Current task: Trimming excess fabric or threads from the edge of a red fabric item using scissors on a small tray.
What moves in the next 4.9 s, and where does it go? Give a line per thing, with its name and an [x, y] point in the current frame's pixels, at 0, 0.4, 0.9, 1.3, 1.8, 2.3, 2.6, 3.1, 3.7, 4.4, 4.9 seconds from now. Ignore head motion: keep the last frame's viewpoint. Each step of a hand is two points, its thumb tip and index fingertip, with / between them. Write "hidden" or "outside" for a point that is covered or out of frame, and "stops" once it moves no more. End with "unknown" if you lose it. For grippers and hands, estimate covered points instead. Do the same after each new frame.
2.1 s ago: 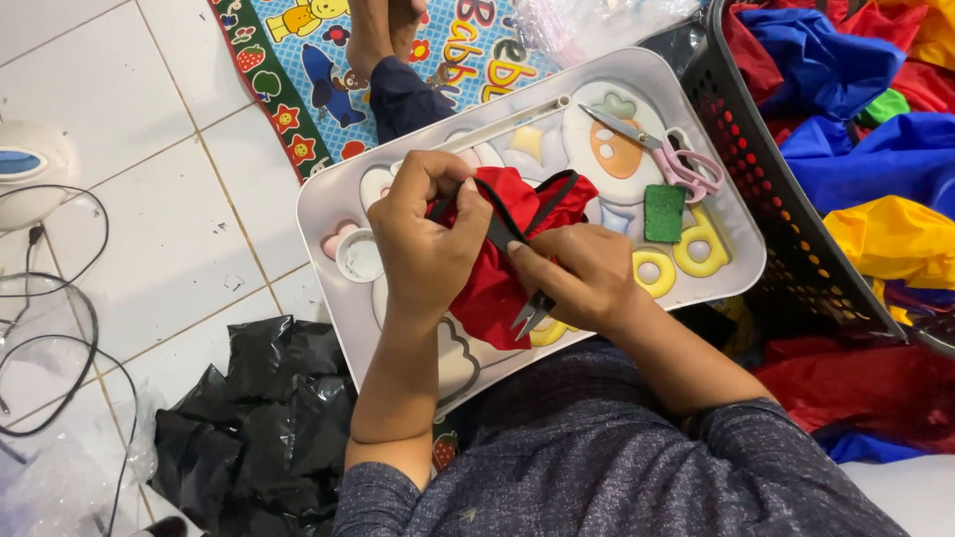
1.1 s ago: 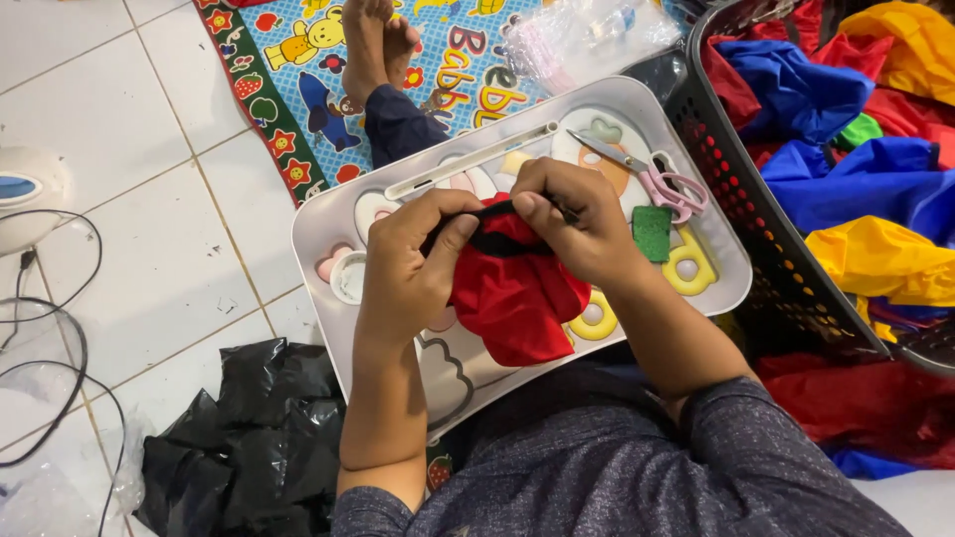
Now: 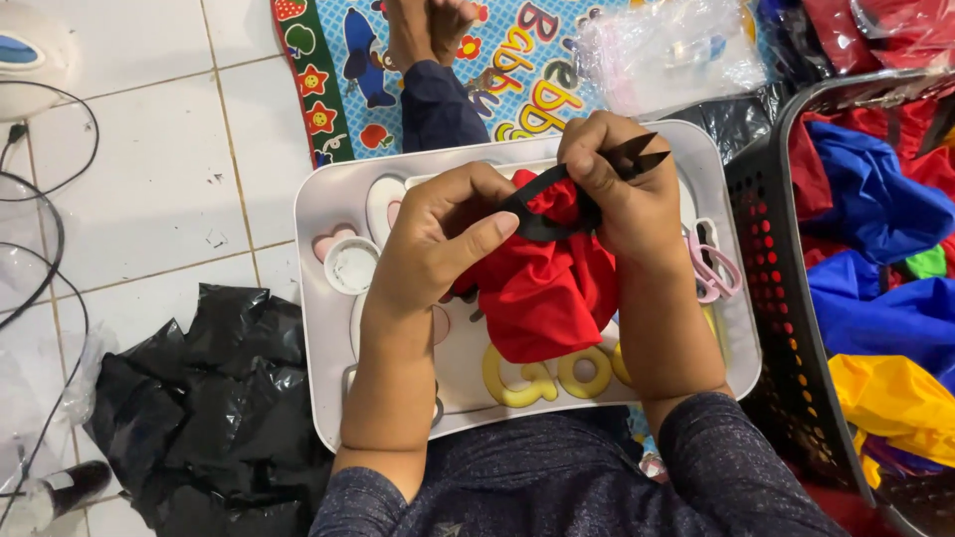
red fabric piece with black trim: [543, 273] [541, 269] [535, 267] [537, 262] [523, 269] [518, 262] [513, 262] [500, 255] stops
black thread snips: [633, 157] [604, 158] [590, 170] [606, 169] [596, 187] [592, 172] [566, 174] [532, 182] [516, 182] [514, 183] [524, 188]
left hand: [512, 226]/[521, 222] [511, 221]/[517, 210] [504, 198]/[509, 191] [509, 200]/[509, 185] [492, 202]/[489, 195] [481, 199]/[493, 195] [485, 203]/[487, 197] [466, 195]/[465, 175] [462, 201]/[464, 180] [467, 204]/[468, 182] [461, 211]/[472, 195]
right hand: [569, 151]/[574, 178] [550, 158]/[560, 178] [532, 171]/[545, 184] [545, 157]/[554, 173] [537, 177]/[547, 192] [537, 161]/[547, 180] [521, 182]/[527, 187] [519, 207]/[528, 160] [519, 192]/[522, 165] [524, 193]/[523, 166] [525, 208]/[525, 167]

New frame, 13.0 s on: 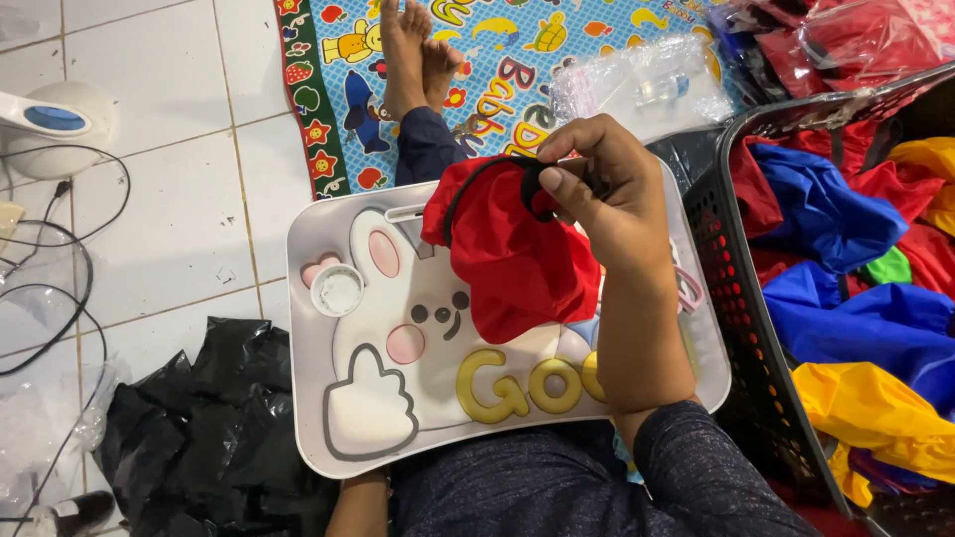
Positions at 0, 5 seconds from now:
red fabric piece with black trim: [510, 245] [497, 226]
black thread snips: [594, 179] [609, 149]
right hand: [549, 173]/[552, 161] [557, 154]/[570, 128]

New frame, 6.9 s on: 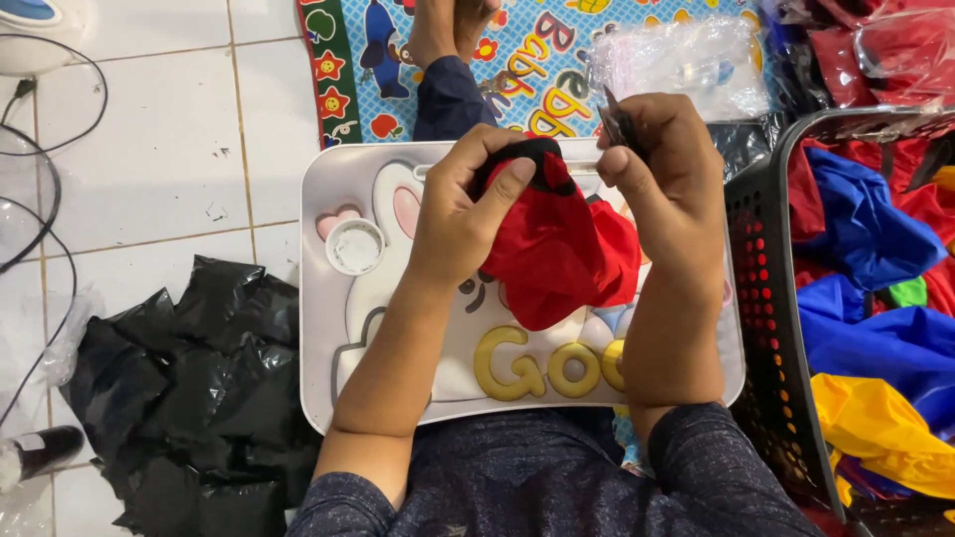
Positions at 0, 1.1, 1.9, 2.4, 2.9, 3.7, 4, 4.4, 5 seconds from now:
red fabric piece with black trim: [555, 239] [542, 240] [538, 240] [537, 241] [526, 241] stops
black thread snips: [619, 125] [550, 159] [543, 164] [565, 164] [545, 168] [553, 166] [548, 168] [572, 169] [539, 175]
left hand: [529, 169]/[535, 151] [510, 152]/[516, 148] [508, 158]/[516, 152] [499, 160]/[511, 159] [500, 167]/[508, 167] [513, 170]/[513, 168] [517, 173]/[511, 173] [505, 169]/[508, 172] [511, 181]/[513, 167]
right hand: [608, 154]/[619, 121] [549, 170]/[553, 143] [550, 183]/[553, 147] [554, 177]/[556, 141] [546, 176]/[551, 148] [546, 176]/[550, 142] [543, 179]/[547, 147] [549, 183]/[553, 141] [538, 190]/[542, 152]

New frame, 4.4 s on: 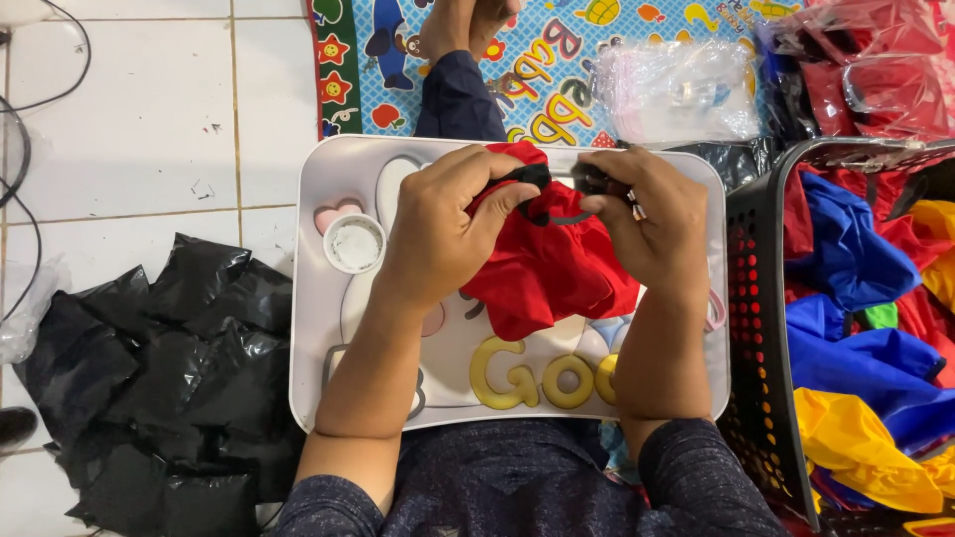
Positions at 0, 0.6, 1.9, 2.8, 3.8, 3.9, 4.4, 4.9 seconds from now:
black thread snips: [597, 180] [562, 184] [577, 182] [548, 193] [598, 189] [604, 184] [584, 194] [601, 186]
left hand: [534, 176]/[535, 180] [536, 188]/[539, 175] [531, 194]/[532, 181] [533, 208]/[535, 189] [527, 198]/[537, 183] [523, 188]/[535, 179] [530, 195]/[531, 186] [538, 191]/[537, 163]
right hand: [572, 193]/[580, 151] [560, 199]/[568, 161] [568, 194]/[575, 154] [555, 202]/[558, 170] [581, 198]/[580, 158] [585, 198]/[591, 153] [569, 200]/[582, 165] [580, 197]/[596, 154]

